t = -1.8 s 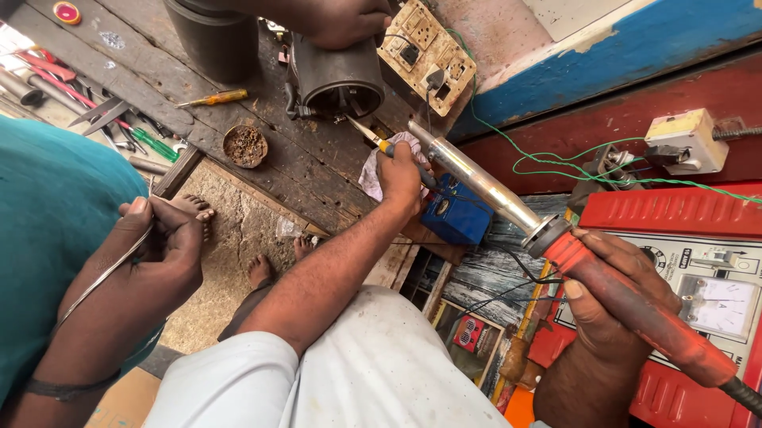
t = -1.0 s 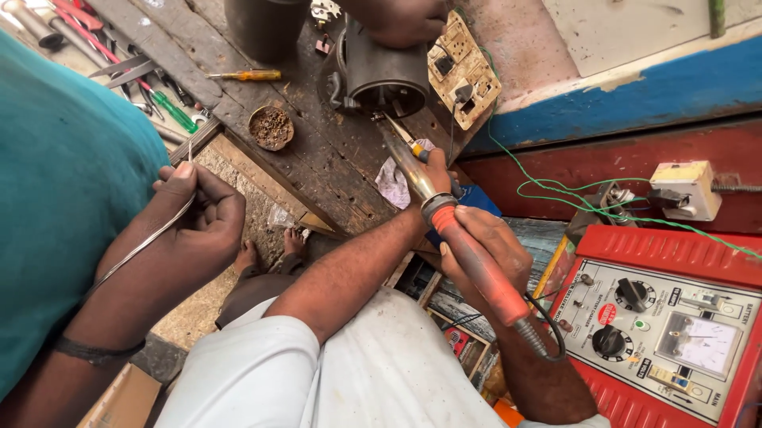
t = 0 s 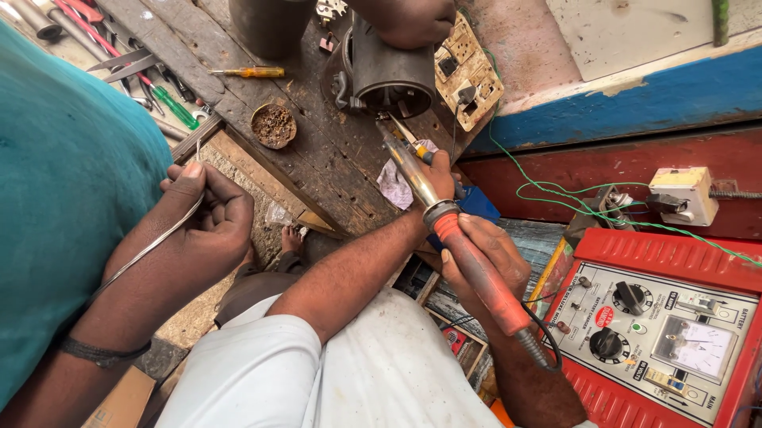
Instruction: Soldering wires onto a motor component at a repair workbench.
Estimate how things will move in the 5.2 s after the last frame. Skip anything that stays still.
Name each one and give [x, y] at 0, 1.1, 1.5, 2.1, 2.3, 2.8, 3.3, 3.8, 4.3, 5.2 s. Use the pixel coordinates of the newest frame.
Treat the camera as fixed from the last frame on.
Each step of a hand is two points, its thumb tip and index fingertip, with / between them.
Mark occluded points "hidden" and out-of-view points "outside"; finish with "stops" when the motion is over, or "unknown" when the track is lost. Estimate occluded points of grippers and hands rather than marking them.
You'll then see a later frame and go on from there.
red-handled soldering iron: [443, 218] [446, 213] [444, 213] [608, 319] [599, 322] [498, 283] [490, 276] [477, 269] [475, 267] [435, 224]
right hand: [446, 252]/[459, 223] [451, 248]/[465, 219] [449, 246]/[464, 216] [620, 361]/[613, 327] [602, 344]/[597, 325] [513, 303]/[521, 286] [507, 294]/[511, 277] [495, 287]/[498, 270] [493, 287]/[496, 270] [448, 237]/[449, 215]

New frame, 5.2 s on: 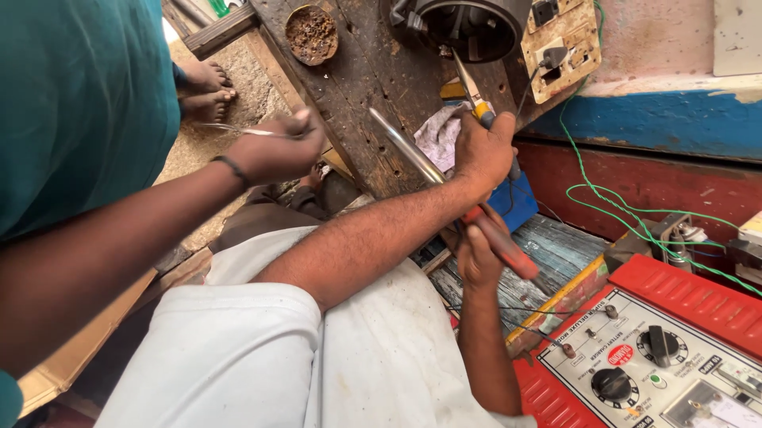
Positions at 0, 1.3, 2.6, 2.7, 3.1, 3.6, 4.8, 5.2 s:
red-handled soldering iron: [466, 210] [415, 159] [564, 243] [559, 241] [499, 210] [467, 176] [515, 204] [514, 202]
left hand: [509, 115]/[493, 124] [520, 112]/[505, 129] [511, 120]/[500, 131] [508, 120]/[500, 132] [520, 108]/[506, 123] stops
right hand: [476, 230]/[484, 205] [421, 187]/[422, 170] [573, 271]/[578, 251] [570, 267]/[575, 246] [512, 225]/[513, 207] [497, 204]/[495, 191] [535, 227]/[533, 212] [535, 226]/[532, 209]

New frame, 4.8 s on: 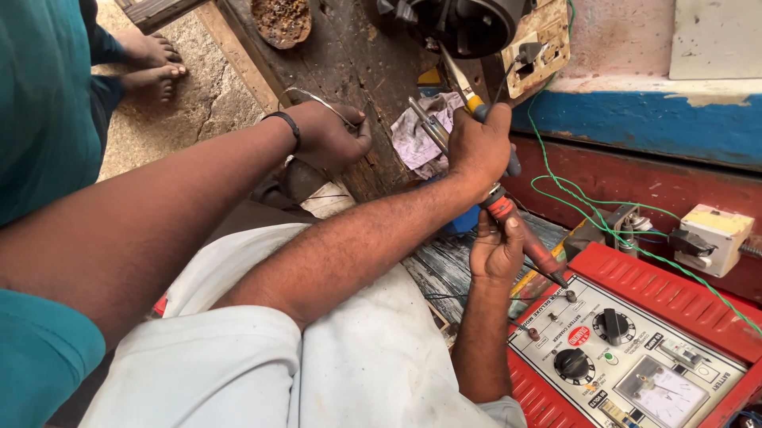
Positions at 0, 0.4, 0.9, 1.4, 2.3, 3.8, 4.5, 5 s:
red-handled soldering iron: [494, 199] [493, 197] [492, 199] [489, 205] [489, 208] [490, 216] [596, 252] [560, 204]
yellow-handled needle-nose pliers: [473, 102] [474, 104] [475, 104] [476, 104] [471, 104] [472, 107] [455, 108] [435, 107]
left hand: [504, 106]/[490, 120] [503, 109]/[489, 123] [505, 110]/[489, 122] [507, 112]/[490, 122] [501, 111]/[489, 121] [502, 116]/[488, 124] [483, 116]/[468, 125] [459, 119]/[440, 120]
right hand: [514, 221]/[511, 206] [514, 220]/[510, 203] [513, 219]/[507, 202] [509, 226]/[503, 208] [510, 230]/[505, 213] [511, 238]/[505, 223] [626, 288]/[614, 260] [588, 244]/[590, 210]

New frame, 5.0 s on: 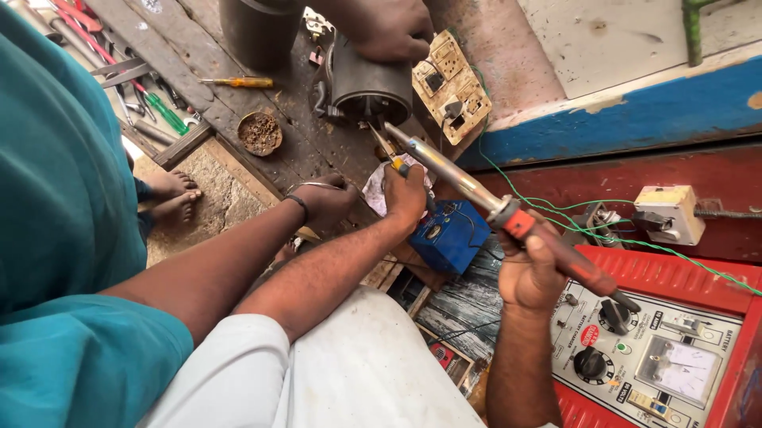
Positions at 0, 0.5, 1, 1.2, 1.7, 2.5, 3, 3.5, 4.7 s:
red-handled soldering iron: [506, 214] [482, 210] [470, 195] [475, 171] [475, 162] [481, 168] [475, 169] [483, 171] [462, 177]
right hand: [536, 241]/[534, 214] [505, 239]/[512, 213] [491, 223]/[506, 195] [500, 198]/[513, 165] [496, 186]/[509, 154] [508, 187]/[517, 164] [494, 192]/[504, 164] [510, 189]/[515, 168] [478, 203]/[493, 172]

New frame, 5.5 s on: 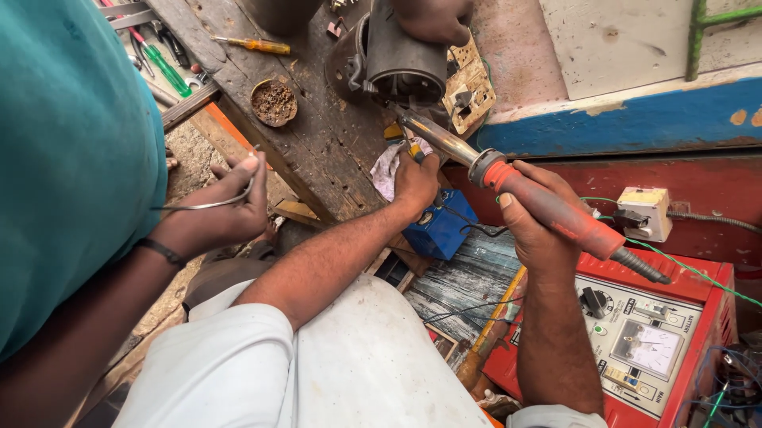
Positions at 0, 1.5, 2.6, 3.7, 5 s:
red-handled soldering iron: [488, 170] [541, 205] [676, 296] [689, 291] [603, 139]
left hand: [435, 157]/[420, 156] [437, 157]/[426, 161] [430, 163]/[424, 166] [430, 162]/[424, 165] [417, 165]/[403, 170]
right hand: [503, 198]/[521, 167] [560, 250]/[584, 216] [688, 351]/[706, 332] [694, 344]/[699, 326] [606, 165]/[600, 147]

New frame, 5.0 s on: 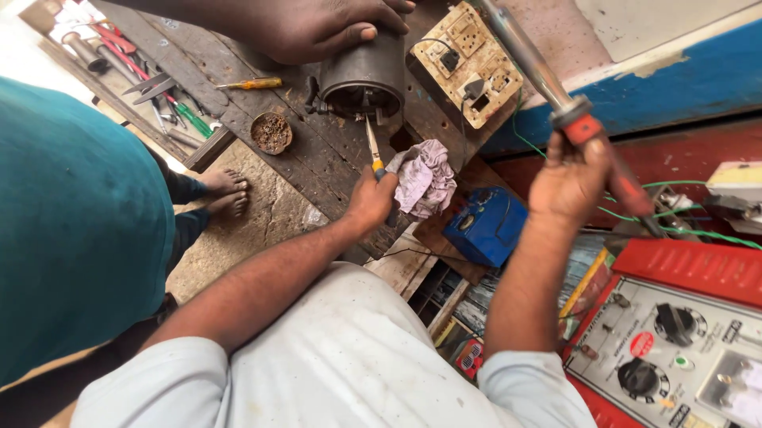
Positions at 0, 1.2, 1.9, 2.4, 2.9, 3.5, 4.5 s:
red-handled soldering iron: [571, 115] outside outside stops
yellow-handled needle-nose pliers: [377, 165] [346, 180] [334, 160] [337, 154] [337, 156] hidden [311, 183]
grey cylindrical motor housing: [363, 69] [363, 69] [363, 69] [363, 69] [363, 69] [362, 66] [360, 87]
left hand: [392, 175]/[384, 181] [354, 200]/[343, 171] [340, 180]/[320, 157] [343, 175]/[321, 148] [344, 175]/[323, 149] [347, 140]/[300, 101] [301, 107]/[309, 84]
right hand: [599, 143]/[595, 122] outside [456, 101]/[460, 102] [380, 139]/[377, 146] [393, 150]/[376, 157] [382, 51]/[395, 2] [396, 72]/[412, 50]

